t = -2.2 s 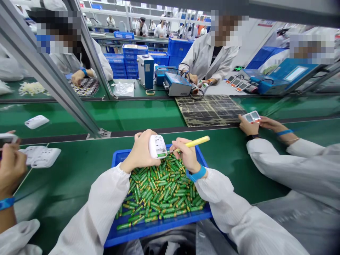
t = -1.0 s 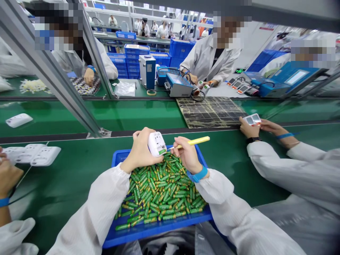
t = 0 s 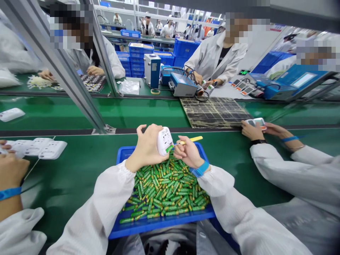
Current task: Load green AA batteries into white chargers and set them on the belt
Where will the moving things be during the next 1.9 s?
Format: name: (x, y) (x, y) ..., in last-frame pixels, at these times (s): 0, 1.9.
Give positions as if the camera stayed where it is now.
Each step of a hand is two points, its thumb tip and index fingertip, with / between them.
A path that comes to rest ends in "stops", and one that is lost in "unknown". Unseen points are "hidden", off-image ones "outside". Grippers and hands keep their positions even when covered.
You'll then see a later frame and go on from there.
left hand: (165, 150)/(164, 131) (112, 135)/(111, 129)
right hand: (178, 135)/(185, 150) (175, 136)/(165, 144)

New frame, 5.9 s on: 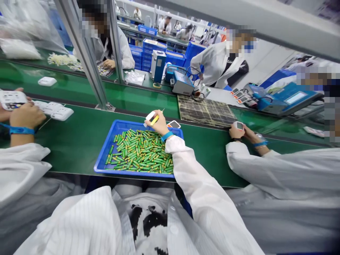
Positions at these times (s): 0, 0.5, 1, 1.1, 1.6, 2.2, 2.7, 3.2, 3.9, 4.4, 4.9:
yellow-handled pry tool: (155, 120) (160, 120) (166, 119) (168, 118) (167, 120) (174, 117) (167, 122) (160, 130) (171, 121) (180, 119) (168, 121)
white battery-holding device: (151, 118) (154, 120) (156, 117) (157, 116) (153, 113) (149, 119) (149, 117) (146, 121) (146, 113) (137, 109) (119, 110)
right hand: (146, 121)/(153, 116) (150, 123)/(160, 119) (156, 117)/(166, 117) (158, 116)/(167, 118) (155, 122)/(165, 118) (169, 112)/(166, 116) (155, 119)/(162, 123) (156, 127)/(160, 131) (160, 119)/(167, 124) (173, 111)/(174, 116) (165, 124)/(168, 121)

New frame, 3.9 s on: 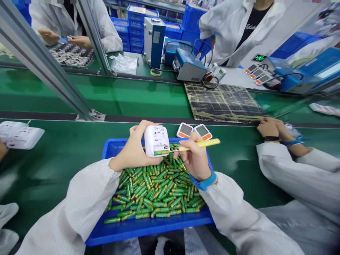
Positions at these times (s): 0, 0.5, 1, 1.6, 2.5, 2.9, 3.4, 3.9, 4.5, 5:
yellow-handled pry tool: (199, 145) (205, 132) (179, 127) (181, 134) (188, 161) (176, 178) (192, 154) (197, 152) (188, 142) (207, 128)
white battery-holding device: (157, 141) (138, 130) (107, 133) (76, 137) stops
white battery-holding device: (184, 130) (184, 130) (178, 129) (162, 148) (156, 150) (156, 154) (156, 154) (155, 152) (144, 141) (98, 131)
left hand: (161, 156)/(160, 128) (141, 139)/(140, 118) unknown
right hand: (180, 141)/(191, 148) (195, 120)/(194, 125) (176, 130)/(179, 126) (169, 141)/(161, 137) (165, 151)/(162, 165) (155, 163)/(161, 178) (170, 146)/(171, 163) (177, 142)/(178, 159) (180, 130)/(184, 143) (197, 123)/(200, 127)

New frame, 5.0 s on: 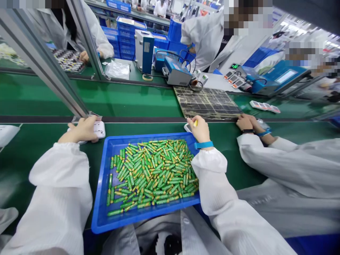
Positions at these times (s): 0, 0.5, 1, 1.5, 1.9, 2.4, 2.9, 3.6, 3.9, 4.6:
yellow-handled pry tool: (195, 123) (198, 121) (175, 135) (174, 136) (185, 136) (179, 145) (168, 159) (187, 139) (186, 139) (178, 136)
white battery-holding device: (99, 129) (75, 136) (75, 136) (75, 136) (75, 136) (75, 136) (75, 136) (75, 136) (75, 136) hidden
white battery-holding device: (189, 127) (188, 116) (154, 140) (153, 138) (153, 146) (152, 146) (150, 152) (150, 143) stops
right hand: (187, 120)/(190, 123) (183, 119)/(193, 119) (159, 131)/(151, 133) (161, 126)/(152, 134) (174, 125)/(168, 136) (160, 140)/(159, 152) (155, 148)/(160, 161) (169, 135)/(170, 148) (169, 133)/(169, 147) (169, 129)/(172, 140)

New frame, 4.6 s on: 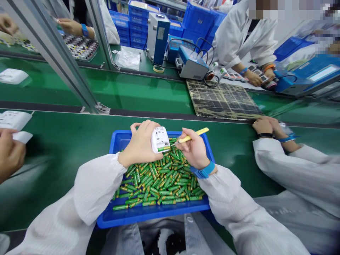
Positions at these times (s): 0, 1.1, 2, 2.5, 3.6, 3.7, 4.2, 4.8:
yellow-handled pry tool: (192, 136) (189, 135) (181, 139) (186, 135) (188, 135) (190, 135) (193, 136) (195, 132)
white battery-holding device: (160, 140) (153, 137) (69, 126) (56, 118) stops
left hand: (160, 152)/(161, 131) (151, 142)/(158, 128) (79, 130)/(73, 116) (127, 127)/(130, 122) (152, 146)/(152, 151) stops
right hand: (182, 127)/(185, 140) (180, 127)/(183, 138) (171, 133)/(177, 144) (171, 131)/(176, 138) (186, 124)/(187, 139) (189, 122)/(190, 141) (185, 127)/(191, 141) (186, 126)/(193, 136)

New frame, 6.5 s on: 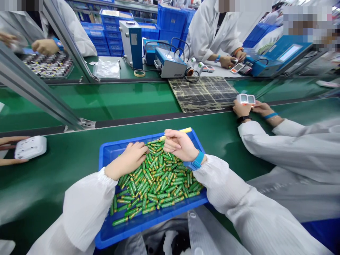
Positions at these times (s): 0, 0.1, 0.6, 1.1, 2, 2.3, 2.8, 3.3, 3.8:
yellow-handled pry tool: (175, 135) (176, 134) (175, 134) (175, 135) (175, 135) (174, 134) (174, 135) (175, 134) (181, 130)
white battery-holding device: (243, 99) (243, 99) (243, 99) (243, 99) (243, 99) (243, 99) (243, 99) (243, 99) (175, 122)
left hand: (145, 154)/(147, 156) (145, 154)/(147, 156) (145, 154)/(147, 156) (147, 157)/(147, 156) (140, 153)/(149, 156) (146, 151)/(153, 146) (145, 150)/(137, 133) (145, 149)/(140, 137) (142, 145)/(146, 137)
right hand: (164, 135)/(176, 138) (164, 135)/(176, 139) (163, 135)/(175, 139) (163, 135)/(175, 139) (163, 136)/(175, 139) (163, 135)/(174, 139) (163, 136)/(174, 139) (163, 135)/(174, 138) (170, 126)/(173, 127)

